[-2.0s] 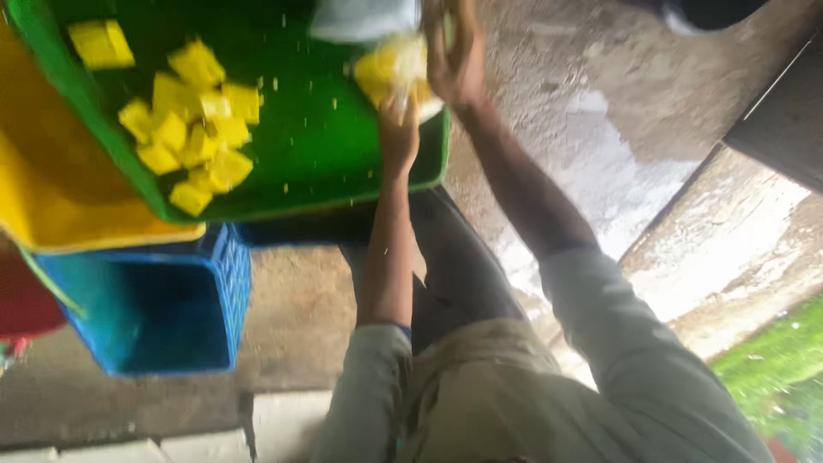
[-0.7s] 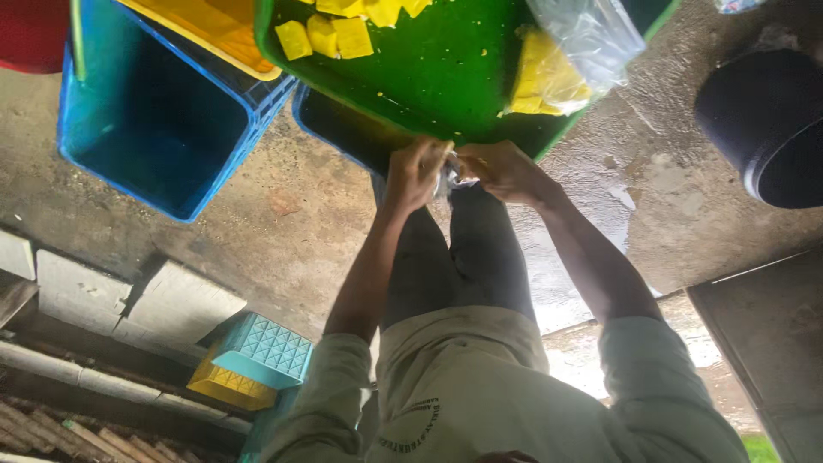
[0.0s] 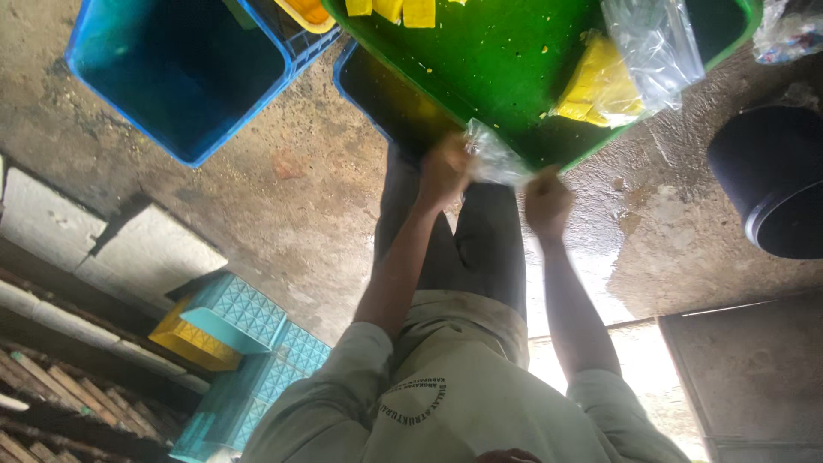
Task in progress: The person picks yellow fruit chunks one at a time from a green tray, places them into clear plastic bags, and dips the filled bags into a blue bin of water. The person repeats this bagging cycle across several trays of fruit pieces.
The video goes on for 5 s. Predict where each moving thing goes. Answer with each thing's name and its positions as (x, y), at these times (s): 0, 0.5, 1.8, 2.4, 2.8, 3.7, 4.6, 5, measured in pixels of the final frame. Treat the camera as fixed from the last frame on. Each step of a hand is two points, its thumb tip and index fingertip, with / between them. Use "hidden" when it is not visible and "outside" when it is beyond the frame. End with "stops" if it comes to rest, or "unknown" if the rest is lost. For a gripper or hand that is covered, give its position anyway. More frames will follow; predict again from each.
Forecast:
clear plastic bag: (496, 157) (407, 144) (318, 191) (317, 198) (281, 164) (433, 180) (364, 123) (302, 122)
left hand: (480, 155)/(476, 145) (386, 161)/(388, 141) (311, 197)/(316, 196) (312, 203)/(314, 202) (276, 173)/(270, 164) (412, 171)/(413, 146) (342, 126)/(345, 114) (302, 135)/(292, 124)
right hand: (542, 175)/(543, 177) (431, 126)/(431, 109) unknown

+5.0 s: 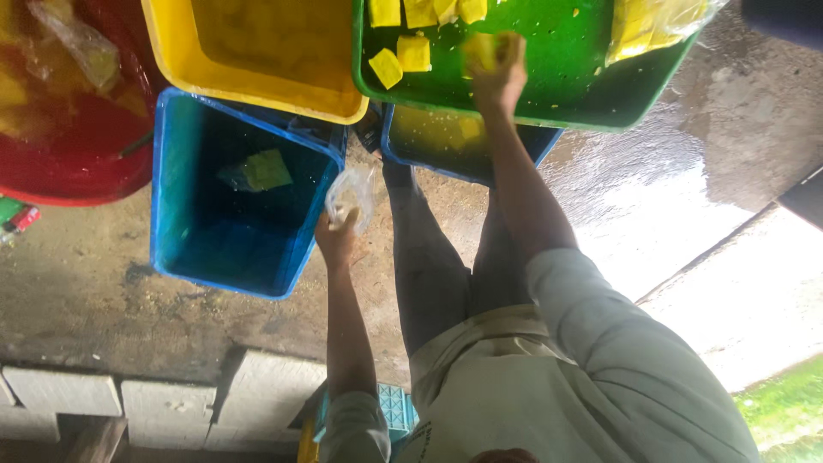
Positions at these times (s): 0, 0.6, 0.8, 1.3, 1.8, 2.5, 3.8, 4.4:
clear plastic bag: (350, 199) (358, 203) (362, 191) (445, 75) (477, 57) (468, 78) (475, 90) (471, 92)
yellow chunk: (480, 54) (485, 60) (494, 63) (494, 74) (464, 63) (462, 81) (471, 89) hidden
yellow chunk: hidden hidden hidden outside outside hidden (523, 22) hidden
left hand: (356, 210)/(342, 206) (364, 215)/(350, 209) (366, 206)/(353, 199) (446, 86)/(426, 63) (452, 61)/(451, 62) (466, 87)/(448, 64) (471, 84)/(472, 54) (496, 87)/(501, 77)
right hand: (464, 47)/(494, 30) (463, 51)/(491, 34) (495, 51)/(531, 31) (480, 79)/(488, 52) (444, 70)/(462, 48) unknown

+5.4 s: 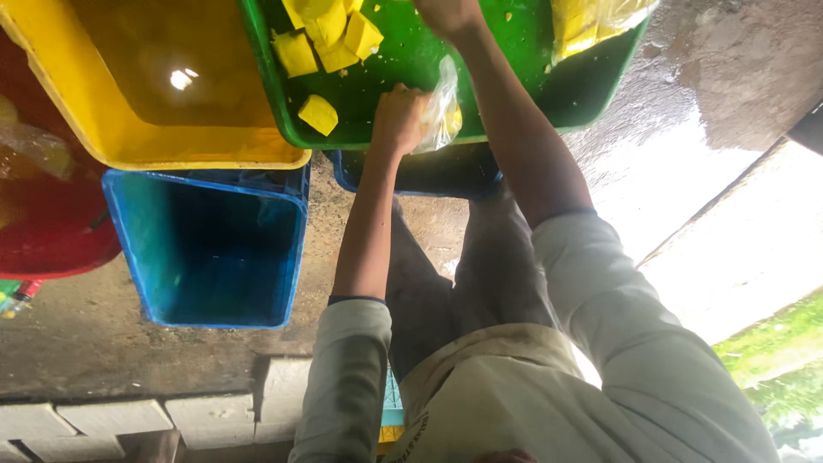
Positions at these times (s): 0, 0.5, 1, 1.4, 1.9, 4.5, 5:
clear plastic bag: (438, 113) (434, 109) (425, 124) (431, 102) (423, 116) stops
pair of yellow chunks: hidden hidden (428, 32) (474, 138) (430, 139) hidden hidden
pair of yellow chunks: hidden hidden hidden hidden hidden (434, 16) (426, 127)
left hand: (426, 122)/(431, 102) (421, 120)/(417, 86) (408, 154)/(408, 117) (414, 116)/(413, 104) (401, 148)/(403, 134) (427, 119)/(407, 91) (412, 102)/(415, 79)

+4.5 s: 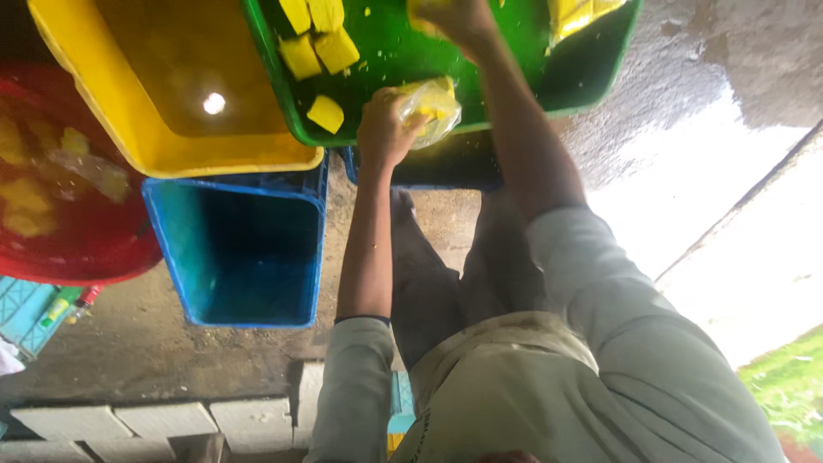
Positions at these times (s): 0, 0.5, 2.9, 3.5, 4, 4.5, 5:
clear plastic bag: (428, 111) (424, 109) (443, 111) (438, 110) (445, 111) (475, 103) (561, 92)
pair of yellow chunks: (427, 15) (428, 124) hidden hidden hidden hidden hidden
left hand: (428, 116)/(407, 90) (412, 100)/(414, 78) (437, 123)/(428, 115) (423, 135)/(422, 106) (443, 125)/(452, 89) (450, 130)/(454, 71) (494, 93)/(491, 40)
right hand: (407, 11)/(415, 2) (427, 135)/(423, 107) unknown

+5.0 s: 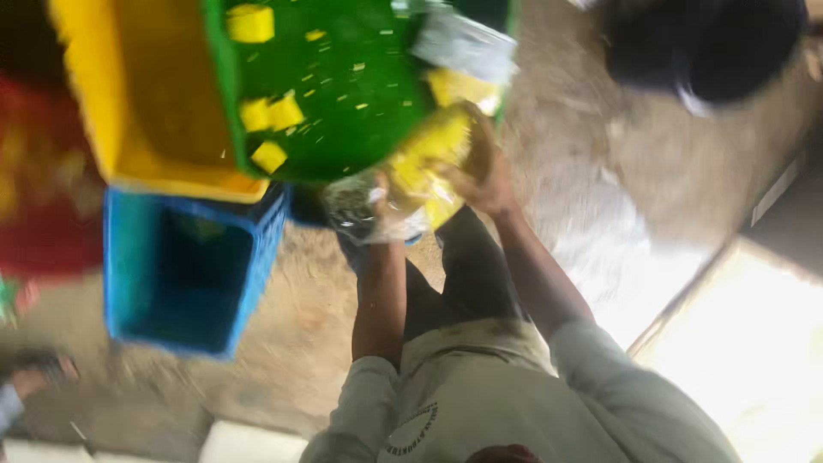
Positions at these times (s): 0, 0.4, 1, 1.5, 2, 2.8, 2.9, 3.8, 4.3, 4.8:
clear plastic bag of yellow chunks: (463, 90) (463, 90) (463, 90) (318, 199) (200, 253) (211, 203) (214, 206) (159, 254) hidden hidden
clear plastic bag: (414, 174) (393, 186) (296, 260) (242, 281) (159, 270) (236, 213) (243, 208) (230, 194) (200, 202) hidden
left hand: (380, 170)/(381, 136) (369, 215)/(366, 188) (296, 283)/(291, 262) (252, 311)/(241, 288) (202, 283)/(180, 252) (209, 191)/(209, 188) (217, 195)/(221, 194) (223, 196)/(219, 196) (232, 202)/(216, 199) (225, 295)/(228, 305)
right hand: (434, 166)/(463, 105) (413, 143)/(416, 107) (460, 77)/(479, 62) (335, 215)/(341, 190) (224, 273)/(211, 267) (208, 207)/(204, 198) (207, 207)/(203, 199) (169, 246)/(160, 243) (188, 220)/(180, 214) (192, 265)/(198, 260)

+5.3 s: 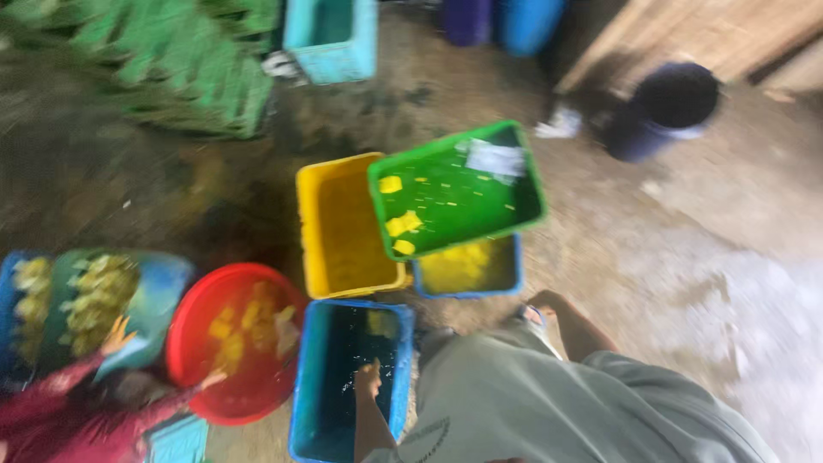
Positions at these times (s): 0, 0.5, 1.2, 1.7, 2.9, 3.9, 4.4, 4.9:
left hand: (383, 348)/(385, 366) (433, 348)/(425, 358) (392, 375)/(393, 371) (416, 383)/(420, 372) (442, 271)/(442, 275) (432, 292)/(431, 295) stops
right hand: (520, 324)/(524, 321) (589, 299)/(589, 297) (536, 383)/(540, 385) (539, 397)/(545, 401) (492, 268)/(500, 283) (489, 299)/(497, 307) (486, 302)/(494, 307) (479, 304)/(486, 304)

